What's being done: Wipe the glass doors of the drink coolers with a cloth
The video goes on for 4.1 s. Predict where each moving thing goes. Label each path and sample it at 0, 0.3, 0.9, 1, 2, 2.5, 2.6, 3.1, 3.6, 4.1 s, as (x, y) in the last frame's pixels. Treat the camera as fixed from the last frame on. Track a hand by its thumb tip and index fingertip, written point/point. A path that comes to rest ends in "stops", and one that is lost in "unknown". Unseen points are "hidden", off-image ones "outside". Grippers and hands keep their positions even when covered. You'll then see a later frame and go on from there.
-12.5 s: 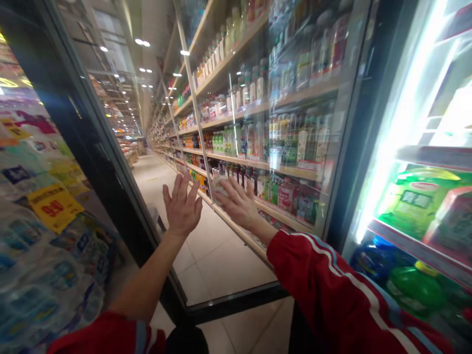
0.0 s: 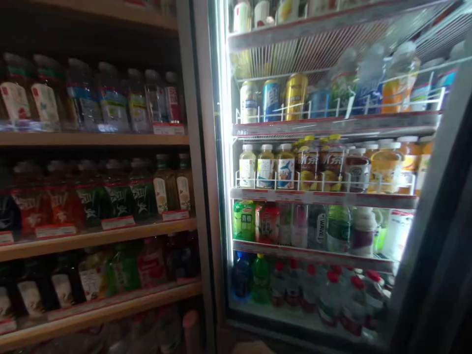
crumpled off-white cloth: hidden hidden (243, 264) (246, 261) (246, 199) (228, 236) (231, 221) (235, 244) (241, 290) (236, 287)
right hand: outside (223, 343)/(212, 327) (249, 264)/(249, 256) (252, 260)/(253, 258) (249, 209)/(240, 201) (235, 245)/(222, 238) (235, 235)/(224, 227) (241, 257)/(228, 249) (247, 279)/(250, 281) (246, 281)/(250, 282)

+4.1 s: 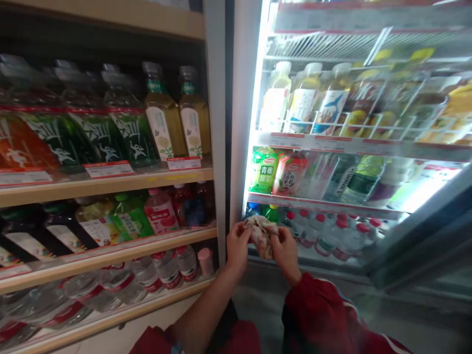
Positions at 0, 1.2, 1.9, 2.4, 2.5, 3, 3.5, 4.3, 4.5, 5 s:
crumpled off-white cloth: (260, 234) (276, 234) (272, 176) (282, 169) (292, 150) (303, 153) (319, 170) (326, 181) (345, 183) (354, 181)
left hand: (252, 228)/(248, 227) (280, 247)/(285, 238) (256, 229)/(260, 212) (263, 221)/(267, 208) (263, 221)/(268, 207) (261, 218)/(264, 201) (273, 216)/(279, 198) (289, 217)/(297, 198) (291, 218)/(300, 200) (281, 221)/(289, 203)
right hand: (271, 229)/(271, 230) (283, 237)/(276, 222) (270, 192)/(261, 183) (275, 188)/(267, 176) (278, 180)/(273, 162) (284, 184)/(279, 168) (302, 195)/(299, 177) (316, 202)/(314, 187) (323, 203)/(326, 187) (324, 197)/(336, 178)

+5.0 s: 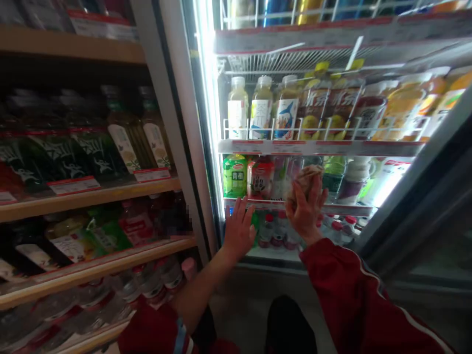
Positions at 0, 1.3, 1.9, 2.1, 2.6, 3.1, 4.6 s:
crumpled off-white cloth: (307, 182) (220, 191) (218, 191) (213, 212) (232, 205) (239, 193) (268, 197)
left hand: (248, 226)/(253, 207) (221, 236)/(220, 218) (219, 239)/(218, 220) (215, 240)/(215, 221) (222, 243)/(223, 224) (226, 243)/(227, 224) (246, 228)/(249, 207)
right hand: (286, 199)/(290, 181) (224, 213)/(214, 201) (226, 207)/(212, 199) (224, 222)/(209, 215) (241, 217)/(228, 210) (245, 211)/(232, 201) (269, 213)/(263, 199)

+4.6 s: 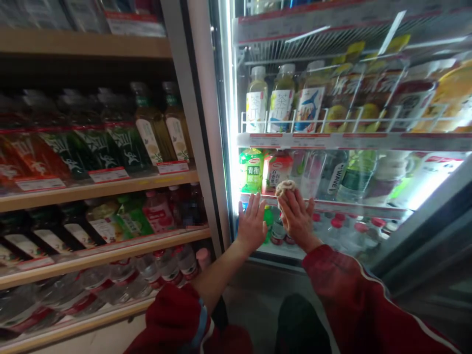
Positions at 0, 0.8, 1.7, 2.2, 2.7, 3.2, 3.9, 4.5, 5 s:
crumpled off-white cloth: (286, 192) (290, 169) (278, 160) (248, 149) (235, 153) (245, 151) (281, 160) (268, 156) (280, 160)
left hand: (261, 222)/(265, 202) (290, 188)/(294, 173) (273, 174)/(274, 156) (255, 167)/(250, 147) (246, 171)/(237, 152) (253, 171)/(245, 152) (280, 177)/(281, 155) (270, 172)/(269, 151) (277, 176)/(277, 154)
right hand: (286, 209)/(281, 194) (321, 170)/(340, 144) (304, 165)/(305, 146) stops

